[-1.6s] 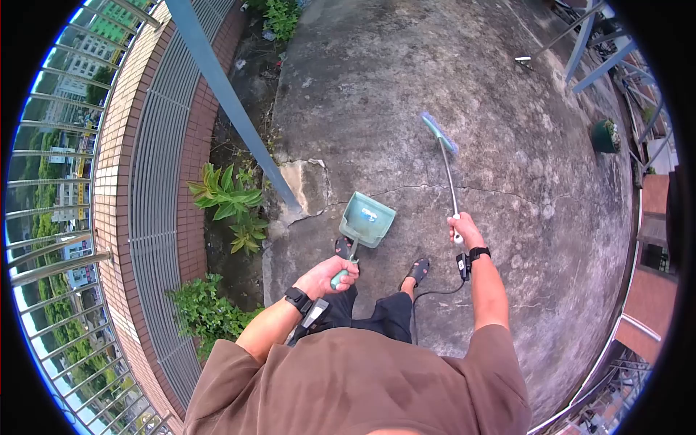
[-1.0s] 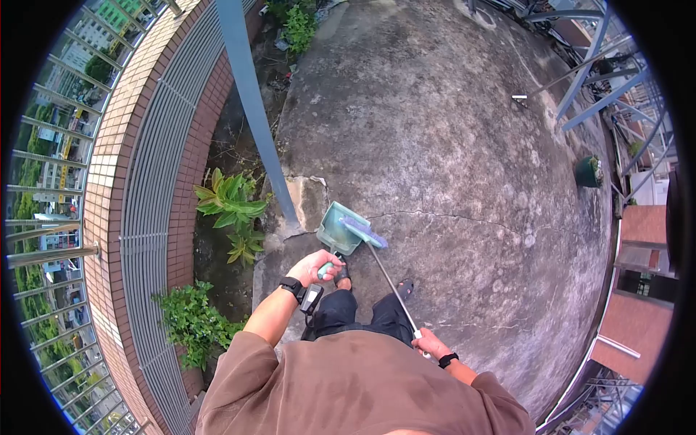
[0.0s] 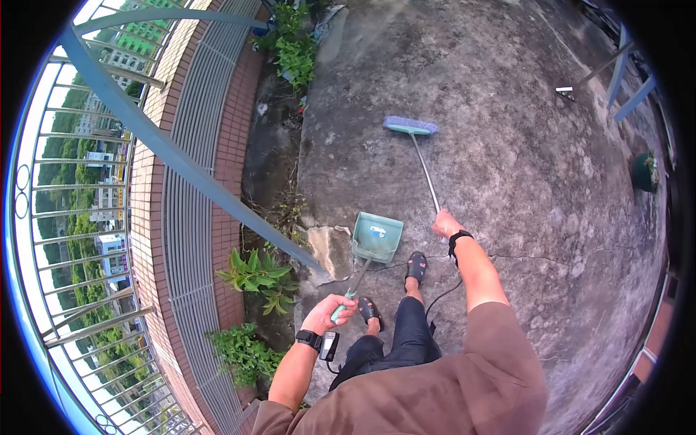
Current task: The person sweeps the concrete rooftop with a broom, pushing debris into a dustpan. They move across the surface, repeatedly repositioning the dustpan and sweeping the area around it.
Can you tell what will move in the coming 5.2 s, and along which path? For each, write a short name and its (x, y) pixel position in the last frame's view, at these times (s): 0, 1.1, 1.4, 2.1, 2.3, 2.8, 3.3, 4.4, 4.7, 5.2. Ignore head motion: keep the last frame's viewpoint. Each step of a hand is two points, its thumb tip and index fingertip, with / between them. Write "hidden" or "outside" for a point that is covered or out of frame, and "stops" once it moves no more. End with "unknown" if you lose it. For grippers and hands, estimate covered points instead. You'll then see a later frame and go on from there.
green long-handled dustpan: (376, 239) (405, 251) (434, 246) (431, 220) (427, 192) (415, 168) (437, 129) (418, 75) (410, 59) (389, 59)
broom with purple bristles: (410, 127) (530, 224) (510, 232) (509, 233) (508, 252) (438, 160) (535, 111) (460, 75) (481, 49) (413, 96)
left hand: (351, 303)/(354, 302) (354, 293)/(349, 293) (375, 280)/(374, 280) (381, 245)/(376, 244) (379, 234)/(382, 227) (382, 201)/(378, 198) (395, 158)/(390, 156) (388, 97)/(383, 97) (376, 86)/(374, 84) (380, 83)/(374, 81)
right hand: (440, 224)/(445, 218) (482, 300)/(489, 301) (439, 321)/(442, 318) (450, 326)/(453, 330) (420, 292)/(421, 295) (380, 281)/(386, 286) (500, 205)/(505, 209) (448, 170)/(453, 176) (478, 104)/(476, 112) (406, 194)/(403, 203)

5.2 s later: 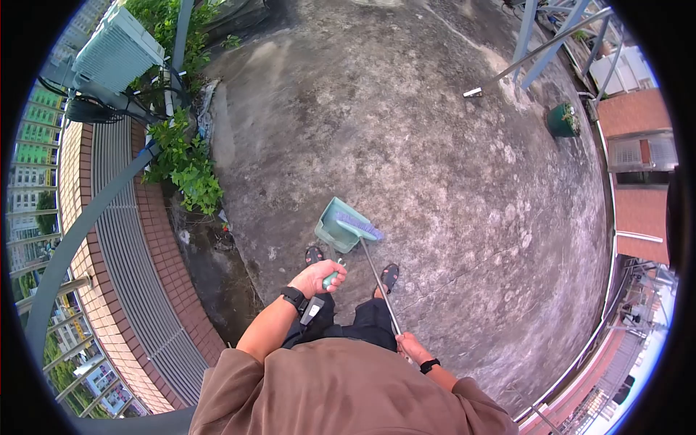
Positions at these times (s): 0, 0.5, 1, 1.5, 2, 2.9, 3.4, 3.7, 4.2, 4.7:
green long-handled dustpan: (338, 229) (330, 228) (329, 214) (361, 131) (354, 126) (296, 134) (319, 93) (340, 57) (353, 38) (333, 34)
broom with purple bristles: (359, 228) (384, 192) (362, 177) (406, 58) (362, 144) (319, 134) (351, 53) outside (366, 44) (368, 39)
left hand: (345, 270)/(339, 272) (344, 267)/(341, 268) (332, 255)/(325, 255) (352, 187)/(352, 189) (334, 169)/(335, 173) (313, 164)/(310, 164) (306, 133)/(298, 132) (321, 90)/(323, 93) (333, 58)/(334, 61) (317, 52)/(311, 49)
right hand: (397, 337)/(399, 343) (389, 303)/(393, 303) (411, 289)/(416, 287) (418, 123)/(419, 126) (432, 244)/(433, 240) (380, 230)/(384, 228) (400, 121)/(405, 120) (397, 42)/(400, 45) (408, 116)/(411, 116) (395, 107)/(400, 110)

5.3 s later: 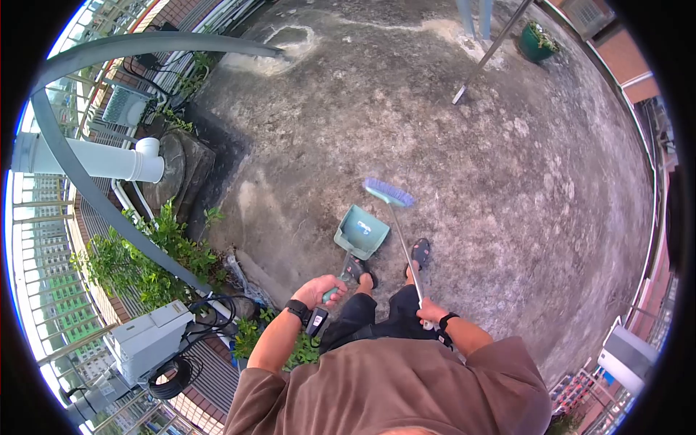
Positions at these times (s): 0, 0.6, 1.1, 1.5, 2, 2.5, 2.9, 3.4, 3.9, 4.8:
green long-handled dustpan: (361, 233) (423, 221) (502, 192) (498, 169) (521, 160) (546, 145) (543, 129) (526, 81) (510, 72) (523, 87)
broom with purple bristles: (388, 194) (477, 182) (547, 203) (485, 183) (556, 156) (548, 164) (538, 142) (549, 106) (514, 97) (512, 109)
left hand: (345, 290)/(339, 292) (386, 278)/(381, 280) (473, 229)/(470, 228) (477, 191)/(474, 188) (494, 171)/(494, 173) (531, 153)/(529, 152) (529, 138)/(527, 133) (519, 97)/(516, 93) (507, 82)/(503, 80) (508, 88)/(506, 85)
right hand: (420, 313)/(422, 309) (488, 295)/(487, 296) (509, 254)/(510, 259) (465, 294)/(465, 293) (540, 229)/(540, 231) (519, 230)/(518, 231) (542, 225)/(541, 227) (531, 150)/(531, 154) (535, 172)/(535, 175) (551, 199)/(549, 200)

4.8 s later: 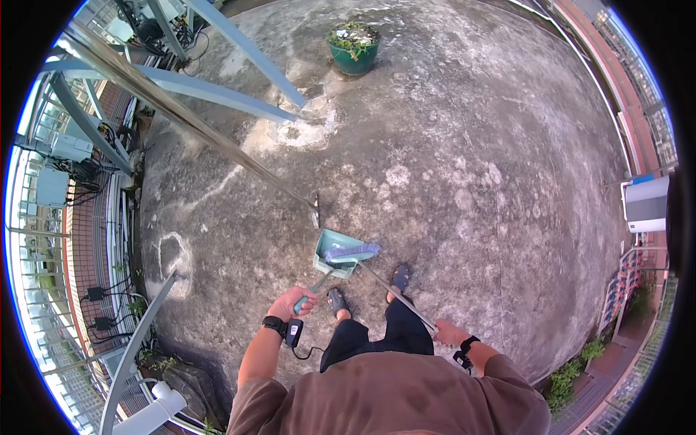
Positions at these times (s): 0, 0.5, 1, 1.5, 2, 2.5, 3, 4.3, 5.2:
green long-handled dustpan: (335, 257) (404, 225) (417, 152) (400, 134) (429, 132) (483, 142) (475, 138) (471, 136) (421, 127)
broom with purple bristles: (351, 254) (455, 182) (493, 134) (406, 163) (474, 131) (489, 157) (510, 150) (500, 140) (438, 140)
left hand: (315, 295)/(310, 298) (372, 266)/(364, 268) (413, 193)/(407, 193) (406, 161)/(401, 161) (420, 162)/(414, 161) (470, 161)/(466, 159) (461, 160)/(456, 157) (462, 164)/(459, 162) (421, 154)/(418, 155)
right hand: (435, 338)/(436, 332) (467, 286)/(469, 283) (479, 203)/(483, 203) (435, 270)/(438, 267) (492, 217)/(495, 222) (486, 246)/(485, 249) (511, 230)/(513, 234) (493, 206)/(492, 210) (477, 234)/(482, 235)

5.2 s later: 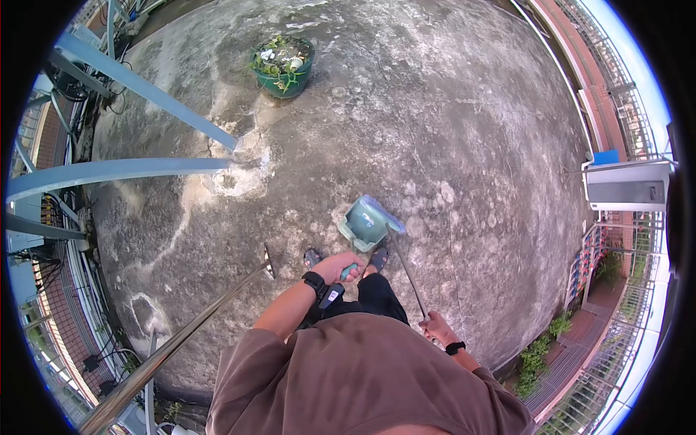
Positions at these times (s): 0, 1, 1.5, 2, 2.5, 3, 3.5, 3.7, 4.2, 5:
green long-handled dustpan: (362, 226) (355, 205) (349, 211) (350, 208) (349, 209) (352, 211) (353, 209) (352, 209) (354, 207) (372, 165)
broom with purple bristles: (383, 215) (370, 189) (353, 202) (366, 188) (364, 198) (358, 198) (355, 195) (362, 195) (359, 193) (438, 121)
left hand: (363, 263)/(359, 265) (360, 231)/(357, 234) (359, 231)/(356, 233) (359, 233)/(356, 234) (359, 231)/(356, 235) (358, 232)/(356, 237) (358, 229)/(356, 236) (358, 230)/(356, 237) (358, 231)/(356, 237) (361, 209)/(357, 212)
right hand: (421, 322)/(426, 320) (435, 279)/(436, 271) (417, 294)/(419, 285) (413, 287)/(415, 283) (429, 291)/(430, 283) (424, 286)/(426, 279) (414, 283)/(415, 279) (421, 292)/(423, 282) (421, 287)/(423, 279) (441, 187)/(443, 188)

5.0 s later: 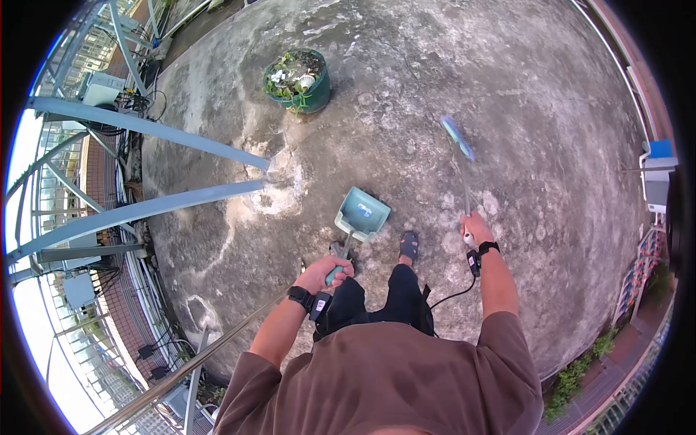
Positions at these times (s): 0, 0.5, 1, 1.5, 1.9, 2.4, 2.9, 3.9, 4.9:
green long-handled dustpan: (362, 214) (316, 195) (323, 171) (363, 117) (338, 112) (316, 112) (332, 122) (408, 72) (406, 61)
broom with purple bristles: (457, 138) (346, 190) (365, 141) (428, 65) (379, 107) (381, 119) (343, 119) (478, 49) (486, 89)
left hand: (349, 262)/(344, 267) (324, 226)/(320, 231) (317, 207)/(312, 212) (338, 161)/(339, 166) (317, 146)/(313, 149) (296, 146)/(291, 147) (314, 149)/(307, 149) (378, 98)/(372, 99) (375, 86)/(371, 83)
right hand: (460, 220)/(464, 220) (382, 300)/(386, 296) (413, 252)/(421, 246) (452, 143)/(458, 144) (387, 211)/(392, 210) (363, 231)/(370, 234) (315, 222)/(321, 223) (468, 110)/(471, 114) (446, 151)/(448, 157)

